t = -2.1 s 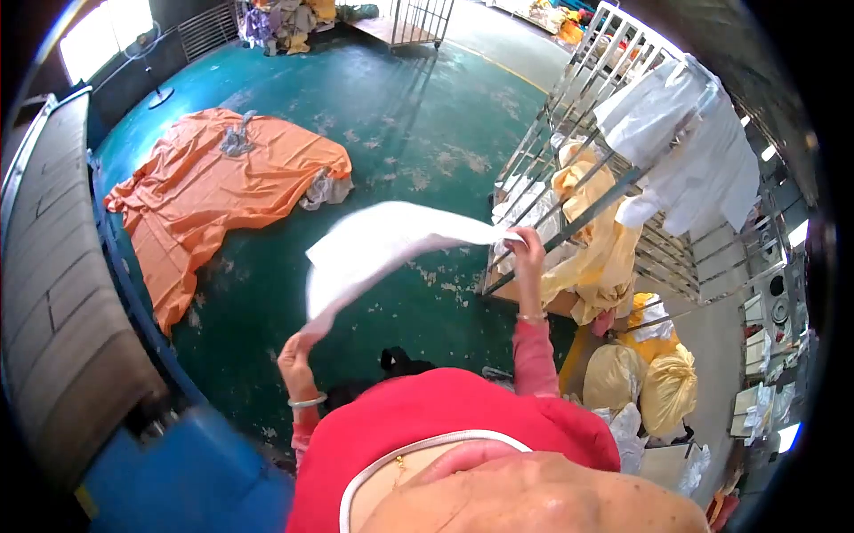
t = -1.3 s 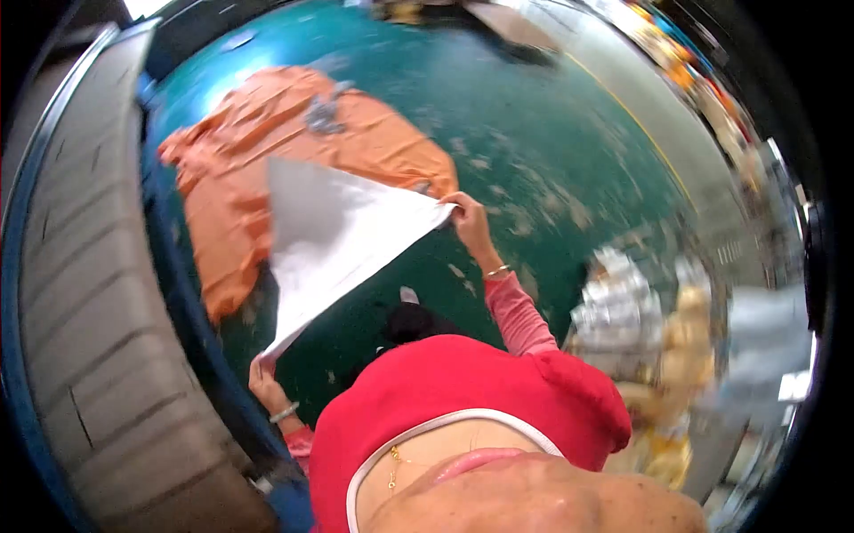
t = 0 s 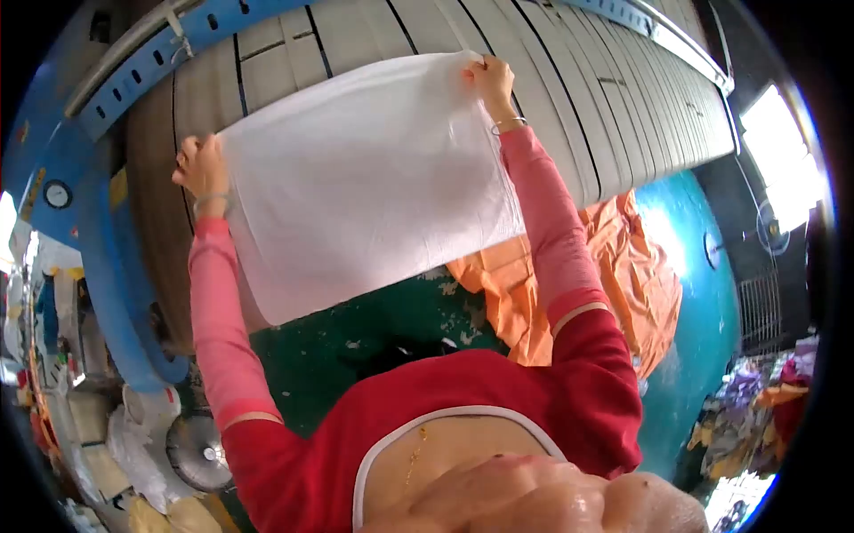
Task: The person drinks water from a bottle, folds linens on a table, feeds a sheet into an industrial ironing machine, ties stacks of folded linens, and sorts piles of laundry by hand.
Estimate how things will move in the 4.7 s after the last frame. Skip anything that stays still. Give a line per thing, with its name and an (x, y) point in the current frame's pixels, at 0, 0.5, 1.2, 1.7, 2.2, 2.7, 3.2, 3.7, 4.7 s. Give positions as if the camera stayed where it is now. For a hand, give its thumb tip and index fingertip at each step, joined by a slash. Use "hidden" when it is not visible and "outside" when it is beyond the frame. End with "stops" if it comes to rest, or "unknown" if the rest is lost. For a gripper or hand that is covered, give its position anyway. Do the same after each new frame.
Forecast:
white pillowcase: (367, 187) (370, 164) (375, 200) (380, 203) (378, 193) (390, 223) (413, 275) (393, 270) (393, 270)
left hand: (218, 142)/(212, 143) (184, 286)/(190, 280) (299, 334)/(289, 326) (286, 332)/(294, 336) (307, 351)/(305, 350) (322, 380)/(318, 373) (331, 410)/(337, 410) (355, 450)/(357, 448) (305, 517)/(306, 516)
right hand: (474, 66)/(474, 70) (572, 152)/(565, 166) (518, 248)/(519, 240) (532, 237)/(529, 247) (538, 260)/(533, 258) (543, 292)/(539, 294) (558, 301)/(555, 310) (502, 349)/(501, 354) (280, 451)/(280, 447)

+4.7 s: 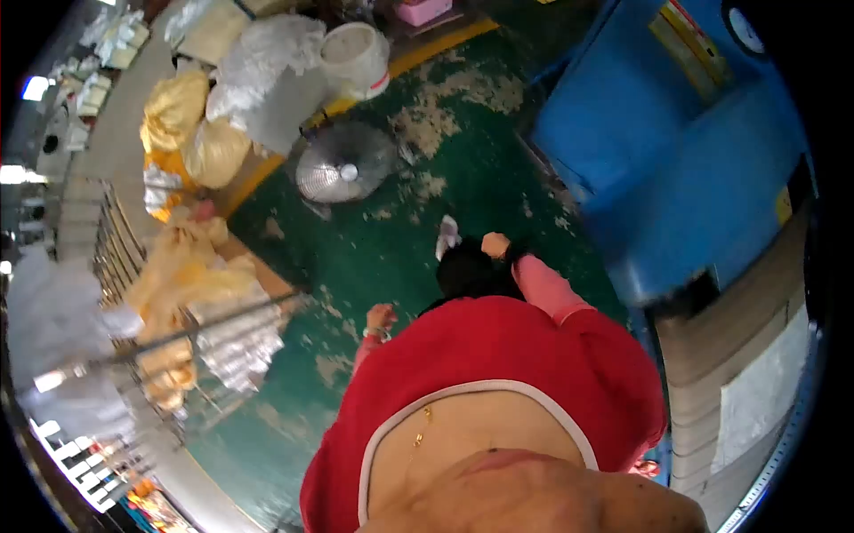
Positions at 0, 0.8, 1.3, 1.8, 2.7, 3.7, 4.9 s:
left hand: (390, 307)/(391, 307) (345, 102)/(347, 106) outside unknown
right hand: (479, 247)/(484, 246) (505, 81)/(505, 81) (533, 63)/(532, 65) outside outside outside unknown

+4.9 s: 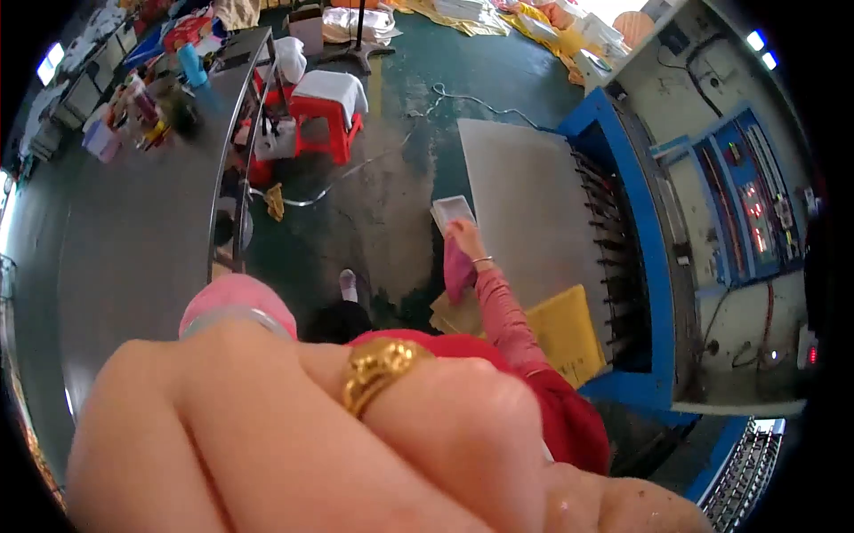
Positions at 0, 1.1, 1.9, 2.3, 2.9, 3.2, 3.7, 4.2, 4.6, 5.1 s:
white fabric tie strip: hidden (553, 123) (553, 123) (553, 123) (553, 123) (612, 70) (639, 64) (637, 61) (654, 67) (668, 99)
left hand: outside outside outside outside/(545, 3) (609, 58)/(610, 66) (610, 65)/(605, 66) (639, 63)/(635, 60) (640, 56)/(639, 54) (660, 72)/(658, 69) (658, 97)/(656, 94)
right hand: (451, 229)/(450, 228) (480, 52)/(482, 55) (525, 67)/(524, 71) (567, 29)/(568, 31) (618, 74)/(621, 77) (620, 78)/(624, 79) (621, 66)/(623, 72) (641, 67)/(644, 68) (651, 64)/(653, 68) (680, 104)/(679, 103)

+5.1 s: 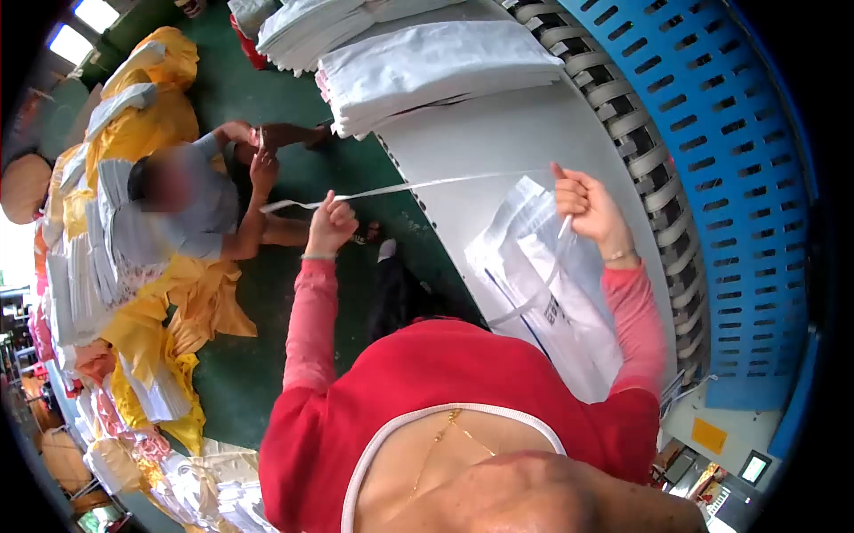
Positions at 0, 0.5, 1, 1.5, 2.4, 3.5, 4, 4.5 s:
white fabric tie strip: (434, 183) (494, 161) (495, 166) outside (510, 89) (496, 112) (492, 96) (493, 95)
stack of white linens with pink tags: (434, 73) (425, 64) (423, 79) (446, 89) (437, 95) (443, 79) (438, 77) (446, 81)
left hand: (331, 193)/(329, 212) (319, 91)/(333, 87) (331, 91)/(346, 97) outside/(419, 2) (496, 95)/(494, 93) (491, 95)/(490, 91) (482, 92)/(486, 87) (464, 82)/(465, 85)
right hand: (569, 169)/(562, 170) (490, 107)/(486, 106) (523, 119)/(518, 116) (515, 113)/(509, 111) (513, 94)/(509, 97) (509, 101)/(499, 107) (508, 92)/(508, 91) (511, 92)/(513, 98)

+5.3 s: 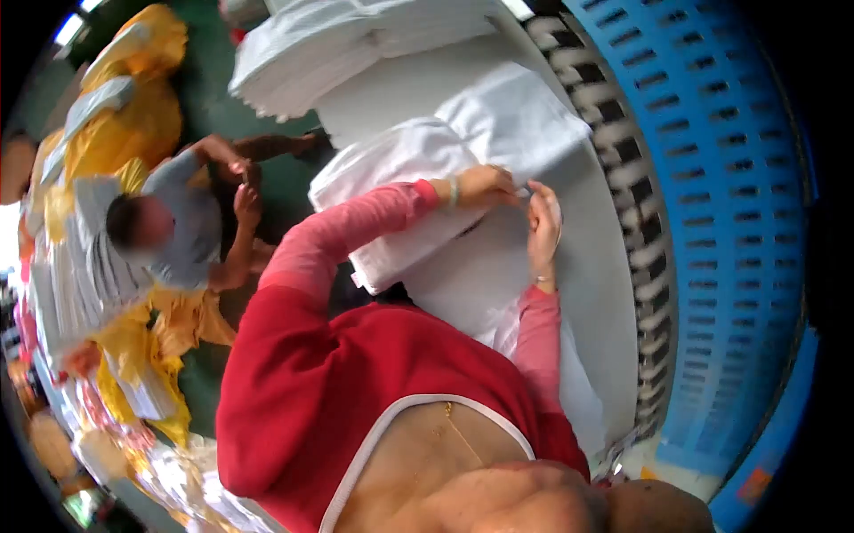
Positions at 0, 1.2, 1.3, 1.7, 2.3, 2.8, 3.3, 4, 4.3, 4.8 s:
black scissors: hidden hidden hidden hidden (547, 488) (577, 480) (619, 466) (518, 291) (532, 469) hidden
white fabric tie strip: (522, 193) (521, 189) (521, 192) (540, 218) (450, 214) (451, 228) (474, 245) (503, 192) stops
stack of white linens with pink tags: (447, 160) (443, 164) (442, 161) (443, 163) (440, 176) stops
left hand: (514, 204)/(513, 199) (500, 203)/(498, 196) (496, 202)/(495, 196) (502, 214)/(515, 199) (510, 351)/(516, 346) (496, 374)/(504, 361) (499, 389)/(488, 389) (506, 421)/(497, 413) (514, 365)/(508, 348) (488, 457)/(477, 450)
right hand: (541, 200)/(535, 186) (519, 186)/(514, 192) (518, 191)/(519, 194) (549, 237)/(552, 224) (593, 464)/(597, 462) (546, 467)/(555, 465) (610, 451)/(635, 448) (519, 298)/(539, 281) (517, 468)/(536, 448) (545, 504)/(547, 502)

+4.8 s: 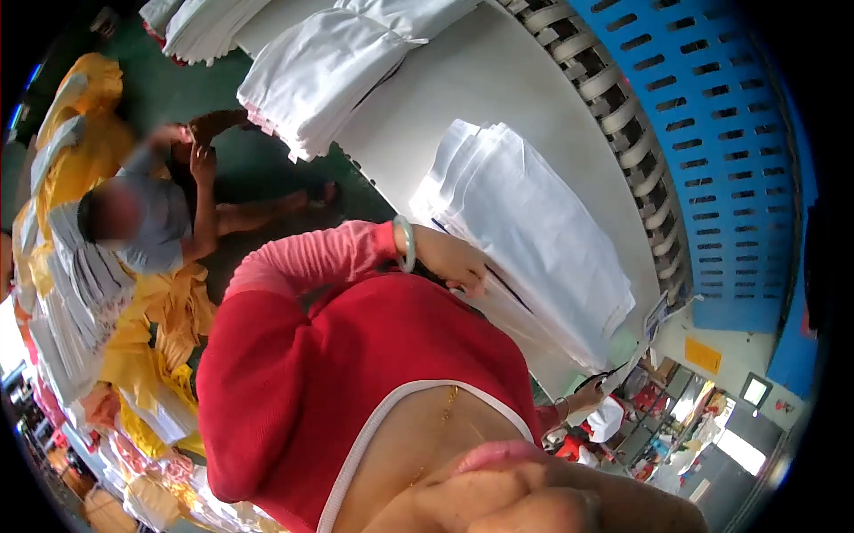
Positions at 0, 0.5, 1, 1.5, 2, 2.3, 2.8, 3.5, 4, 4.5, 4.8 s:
stack of white linens with pink tags: (344, 64) (344, 64) (338, 58) (326, 58) stops
tied bundle of textured white towels: (220, 20) (220, 20) (220, 20) (220, 20) outside outside outside outside stops
left hand: (479, 292)/(465, 292) (349, 230)/(358, 242) (280, 143)/(313, 134) (232, 184)/(244, 173) (186, 100)/(194, 84) (189, 21)/(209, 13) (169, 43)/(169, 41) (163, 29)/(162, 26) (165, 27)/(163, 24) stops
right hand: (591, 390)/(592, 389) (604, 370)/(607, 369) (593, 187)/(600, 172) (295, 18)/(287, 3) outside outside (197, 5)/outside (175, 7)/(168, 6) stops

